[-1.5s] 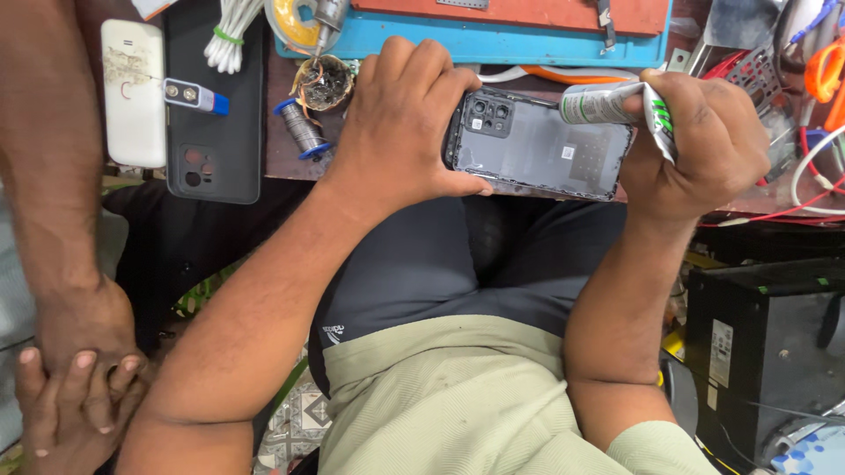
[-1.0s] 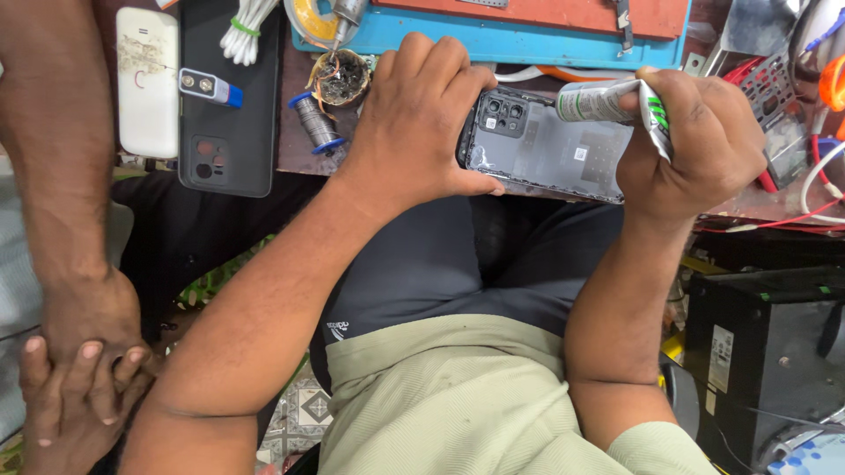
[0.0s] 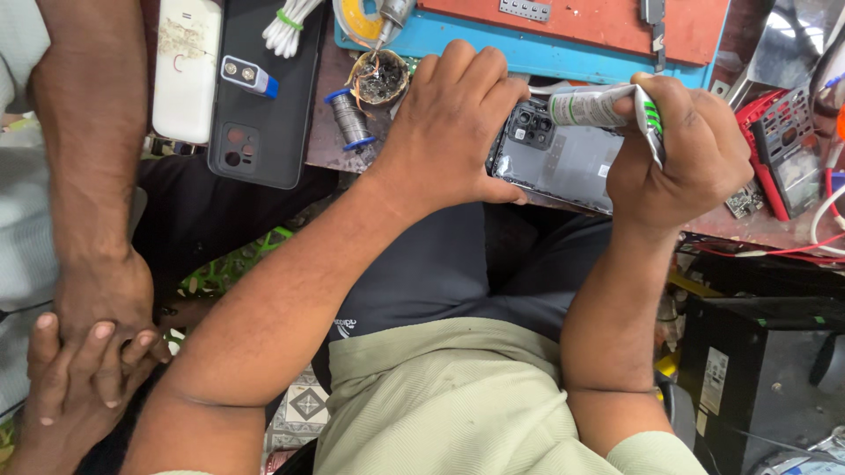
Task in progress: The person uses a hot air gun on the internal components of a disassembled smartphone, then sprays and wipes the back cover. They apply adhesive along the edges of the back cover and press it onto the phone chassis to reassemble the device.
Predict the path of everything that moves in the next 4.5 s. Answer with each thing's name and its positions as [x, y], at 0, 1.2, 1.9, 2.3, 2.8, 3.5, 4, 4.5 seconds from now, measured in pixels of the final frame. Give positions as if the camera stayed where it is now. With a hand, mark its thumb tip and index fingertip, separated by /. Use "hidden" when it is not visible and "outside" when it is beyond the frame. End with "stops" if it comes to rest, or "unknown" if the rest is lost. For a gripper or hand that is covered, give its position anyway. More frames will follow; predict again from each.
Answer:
white CP-0002 adhesive tube: [605, 108] [677, 145] [472, 168] [481, 153] [501, 191] [507, 194] [507, 166] [699, 109]
small white tube cap: hidden hidden hidden hidden [671, 240] [659, 241] [622, 166] [681, 91]
dark blue phone back cover: [568, 158] [568, 165] [599, 169] stops
left hand: [517, 201]/[520, 95] [516, 213]/[531, 83] [545, 176]/[513, 152] [559, 171]/[533, 153] [580, 215]/[541, 168] [575, 218]/[546, 172] [542, 180]/[546, 142] [544, 166]/[581, 116]
right hand: [635, 85]/[645, 73] [726, 122]/[700, 99] [720, 116]/[733, 110] [701, 111]/[723, 96] [636, 239]/[642, 218] [620, 238]/[628, 227] [609, 171]/[597, 152] [685, 152]/[686, 144]

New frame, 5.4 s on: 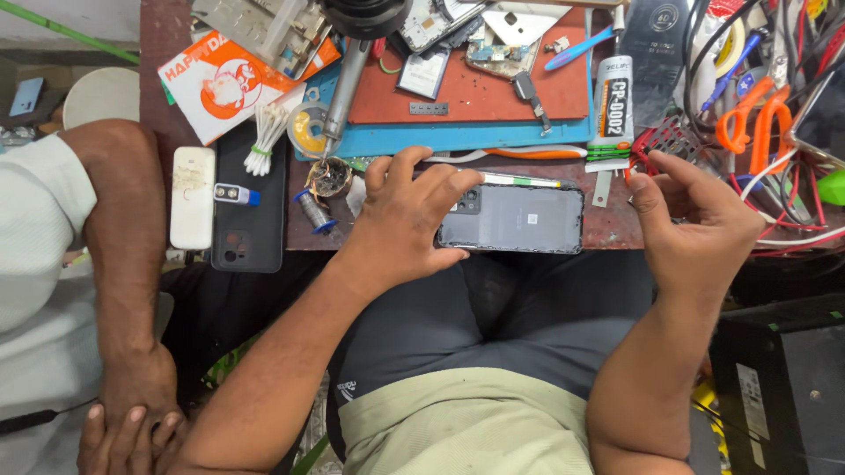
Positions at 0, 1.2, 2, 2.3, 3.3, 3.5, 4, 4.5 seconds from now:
dark blue phone back cover: [510, 218] [608, 289] [646, 258] [715, 284] [490, 180] [491, 184] [491, 186] [493, 192]
left hand: [463, 258]/[479, 180] [427, 215]/[439, 184] [446, 228]/[429, 145] [451, 227]/[426, 159] [441, 248]/[425, 159] [441, 248]/[426, 156] [448, 250]/[435, 151] [450, 247]/[444, 160]
right hand: [636, 175]/[658, 161] [677, 272]/[571, 277] [692, 264]/[648, 246] [746, 260]/[707, 277] [491, 215]/[491, 170] [492, 216]/[489, 169] [490, 221]/[486, 173] [494, 235]/[485, 182]

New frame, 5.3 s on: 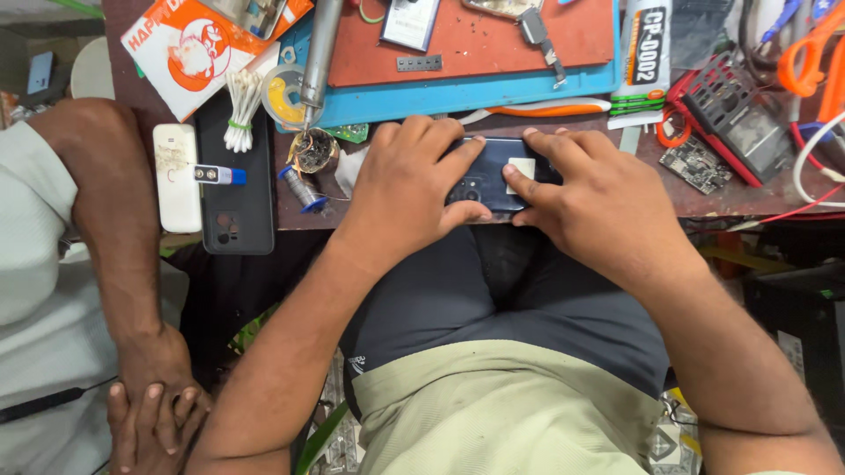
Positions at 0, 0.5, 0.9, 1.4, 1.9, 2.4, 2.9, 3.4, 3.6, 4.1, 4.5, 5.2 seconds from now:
dark blue phone back cover: [515, 178] [532, 180] [538, 193] [538, 268] [545, 302] [546, 295] [578, 206] [522, 183] [548, 201] [513, 190] hidden hidden
smartphone chassis: [515, 181] [525, 180] [525, 187] [525, 254] [531, 282] [535, 280] [569, 195] [526, 172] [555, 189] [534, 178] hidden hidden
left hand: [484, 222]/[479, 139] [507, 229]/[517, 140] [513, 233]/[528, 152] [518, 305]/[535, 235] [494, 300]/[526, 274] [505, 319]/[535, 270] [594, 207]/[539, 180] [542, 160]/[479, 176] [545, 179]/[488, 189] [522, 158]/[487, 163] [420, 153]/[418, 160] [413, 136]/[414, 133]
right hand: [523, 221]/[508, 175] [557, 225]/[548, 184] [550, 239]/[557, 191] [613, 272]/[608, 236] [661, 306]/[628, 267] [642, 287]/[626, 256] [643, 162]/[645, 142] [573, 128]/[558, 117] [583, 140]/[576, 133] [486, 129]/[496, 64] outside unknown

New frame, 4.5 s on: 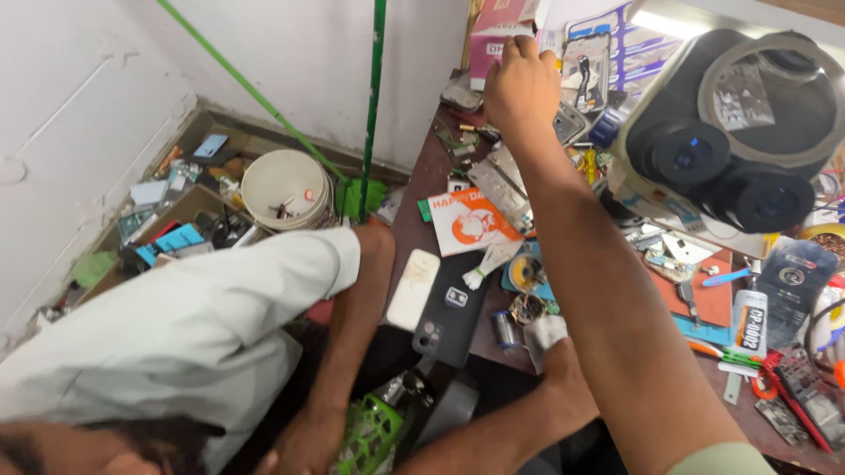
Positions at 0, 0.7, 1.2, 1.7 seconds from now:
dark blue phone back cover: hidden hidden [636, 375] [616, 393]
smartphone chassis: hidden hidden [636, 375] [616, 393]
left hand: [629, 355]/[620, 358] [627, 343]/[616, 338] [637, 376]/[597, 371] [636, 375]/[584, 369]

